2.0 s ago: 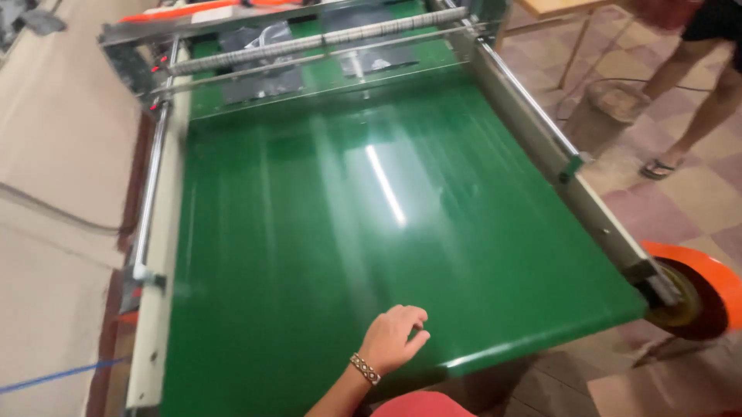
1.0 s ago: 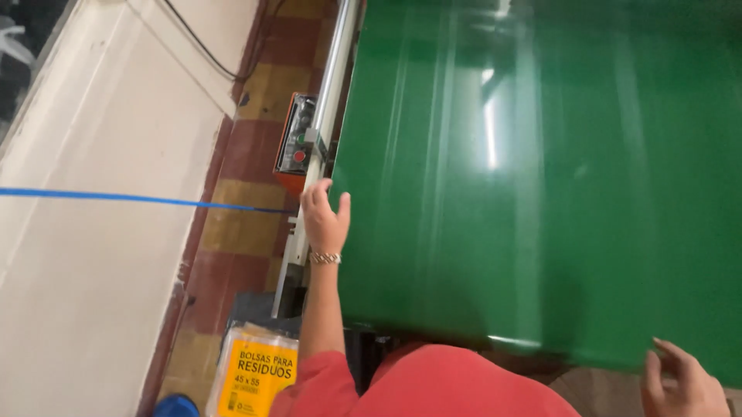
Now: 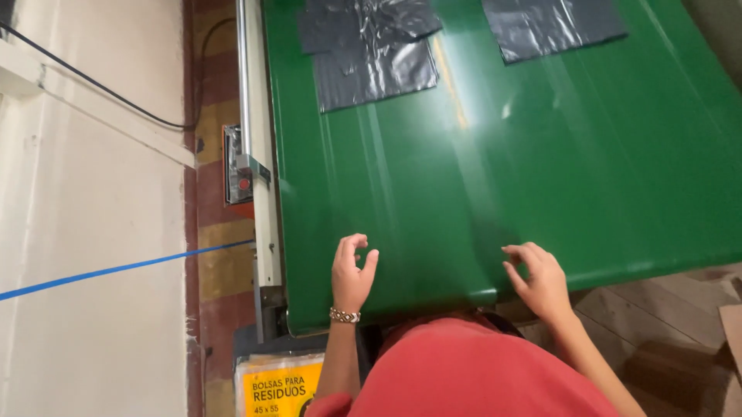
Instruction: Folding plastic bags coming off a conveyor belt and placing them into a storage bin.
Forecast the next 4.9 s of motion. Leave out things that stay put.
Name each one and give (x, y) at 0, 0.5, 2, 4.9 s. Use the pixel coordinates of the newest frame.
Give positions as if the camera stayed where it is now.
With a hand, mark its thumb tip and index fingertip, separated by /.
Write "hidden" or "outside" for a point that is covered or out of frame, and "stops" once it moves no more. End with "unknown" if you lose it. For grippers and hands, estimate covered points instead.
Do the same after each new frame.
dark gray plastic bag: (371, 41) (371, 41) (403, 187) (397, 199)
left hand: (374, 251)/(365, 239) (383, 243)/(369, 228) (378, 151)/(373, 147) unknown
right hand: (505, 263)/(504, 251) (463, 230)/(455, 206) (450, 207)/(452, 181) (406, 272)/(409, 273)

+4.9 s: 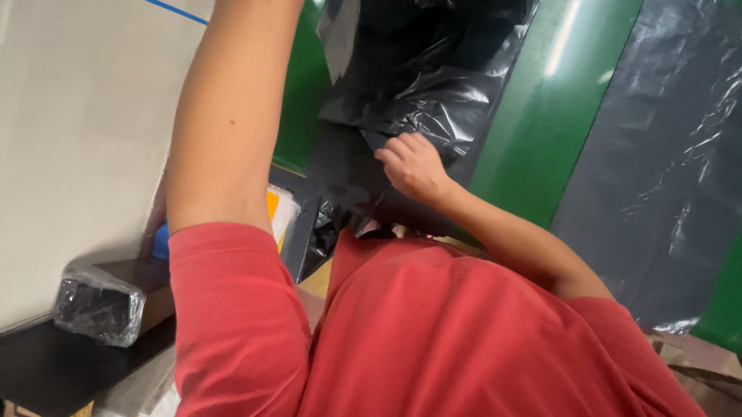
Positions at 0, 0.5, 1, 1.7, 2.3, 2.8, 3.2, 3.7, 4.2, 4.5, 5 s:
dark gray plastic bag: (417, 70) (402, 66) (414, 14) (384, 26) (382, 24) outside outside outside (373, 95) (425, 104) (426, 98)
right hand: (382, 154)/(385, 157) outside/(472, 6) outside outside outside outside (488, 6)/outside (478, 7)/outside outside (527, 28)/(520, 14) (506, 140)/(521, 132)

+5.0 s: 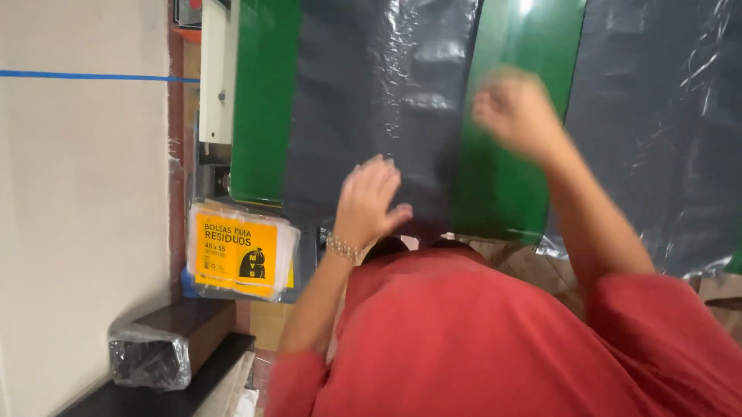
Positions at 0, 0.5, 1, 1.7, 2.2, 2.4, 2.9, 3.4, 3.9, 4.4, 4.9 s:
dark gray plastic bag: (380, 104) (378, 99) (377, 38) outside outside outside outside (381, 33) (382, 38) (385, 85) (387, 99)
dark gray plastic bag: (661, 122) (661, 122) (661, 122) (661, 122) (661, 122) (661, 122) (661, 122) (661, 122) (661, 122) (661, 122) (655, 150)
left hand: (417, 212)/(400, 170) (417, 150)/(405, 98) (287, 5)/(339, 49) (317, 13)/(313, 25) (320, 12)/(308, 33) (335, 0)/outside outside (335, 2)/outside (325, 78)/(320, 58) (343, 62)/(349, 93) (394, 116)/(385, 82)
right hand: (476, 122)/(489, 111) (431, 224)/(411, 225) (460, 53)/(448, 62) outside outside outside outside (399, 50)/(403, 22) (394, 51)/(405, 3) (398, 121)/(392, 120) (615, 231)/(629, 241)

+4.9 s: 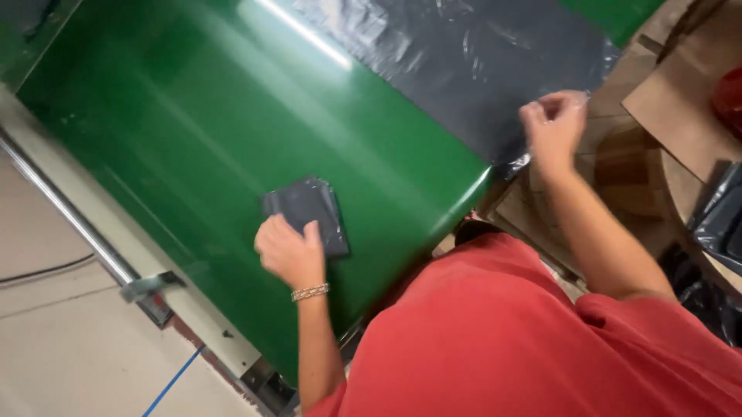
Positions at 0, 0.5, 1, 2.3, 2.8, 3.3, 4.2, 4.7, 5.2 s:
dark gray plastic bag: (306, 218) (304, 225) (304, 225) (366, 210) (392, 188) (367, 199) (357, 194) stops
dark gray plastic bag: (464, 58) (448, 56) (384, 27) (484, 37) (517, 15) (452, 64) (449, 95) (457, 114) (463, 102)
left hand: (319, 221)/(290, 214) (510, 145)/(513, 128) (328, 0)/(323, 7) (359, 222)/(346, 221) (380, 198)/(362, 192) (348, 187)/(330, 182) (433, 91)/(442, 74) (402, 134)/(384, 126) (454, 154)/(448, 159)
right hand: (517, 112)/(532, 106) (561, 75)/(567, 74) outside outside outside outside outside (549, 80)/(537, 77) (495, 147)/(472, 114)

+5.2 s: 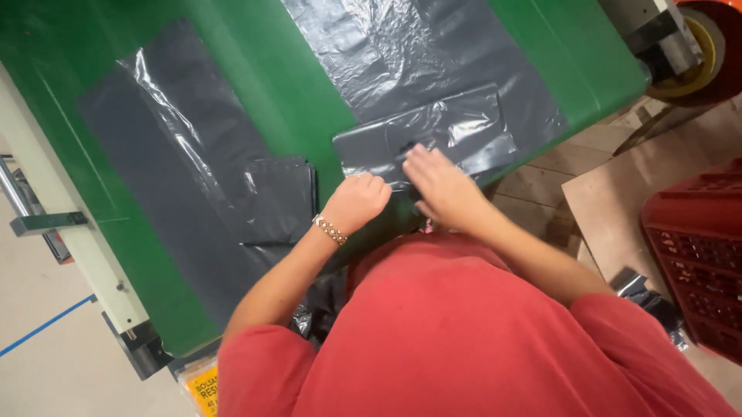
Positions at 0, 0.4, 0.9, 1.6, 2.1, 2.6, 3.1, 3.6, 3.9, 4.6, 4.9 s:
dark gray plastic bag: (423, 139) (445, 146) (465, 135) (287, 205) (271, 198) stops
dark gray plastic bag: (417, 52) (417, 52) (417, 52) (417, 52) (421, 83) (405, 64) (422, 48) outside outside outside (379, 7)
left hand: (386, 193)/(379, 196) (426, 99)/(432, 148) (450, 123)/(439, 107) (249, 200)/(238, 202) (416, 243)/(420, 194) (428, 198)/(434, 191) (417, 196)/(426, 180) outside outside outside (291, 27)/(292, 40)
right hand: (426, 199)/(409, 163) (453, 184)/(445, 192) (484, 170)/(487, 171) (304, 216)/(312, 171) (519, 111)/(573, 90) (525, 109)/(553, 93) (530, 86)/(528, 63) outside outside outside outside

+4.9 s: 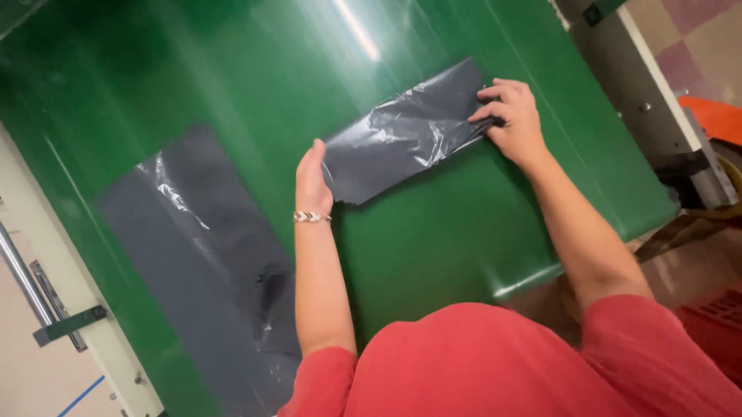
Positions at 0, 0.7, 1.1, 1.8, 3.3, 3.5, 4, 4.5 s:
dark gray plastic bag: (406, 133) (440, 158) (451, 155) (469, 166) (392, 282) (369, 293) stops
dark gray plastic bag: (203, 266) (203, 266) (203, 266) (203, 266) (249, 317) (259, 307) (215, 255) (224, 198)
left hand: (314, 145)/(314, 146) (432, 198)/(424, 202) (405, 146)/(411, 157) (453, 161)/(439, 157) outside/(264, 399) outside/(240, 414) (122, 308)/(129, 314) (116, 210)/(82, 216)
right hand: (486, 121)/(473, 119) (429, 217)/(419, 205) (479, 188)/(472, 181) (492, 181)/(507, 166) (400, 284)/(400, 252) (351, 373)/(328, 338) (245, 267)/(238, 263) (196, 156)/(186, 122)

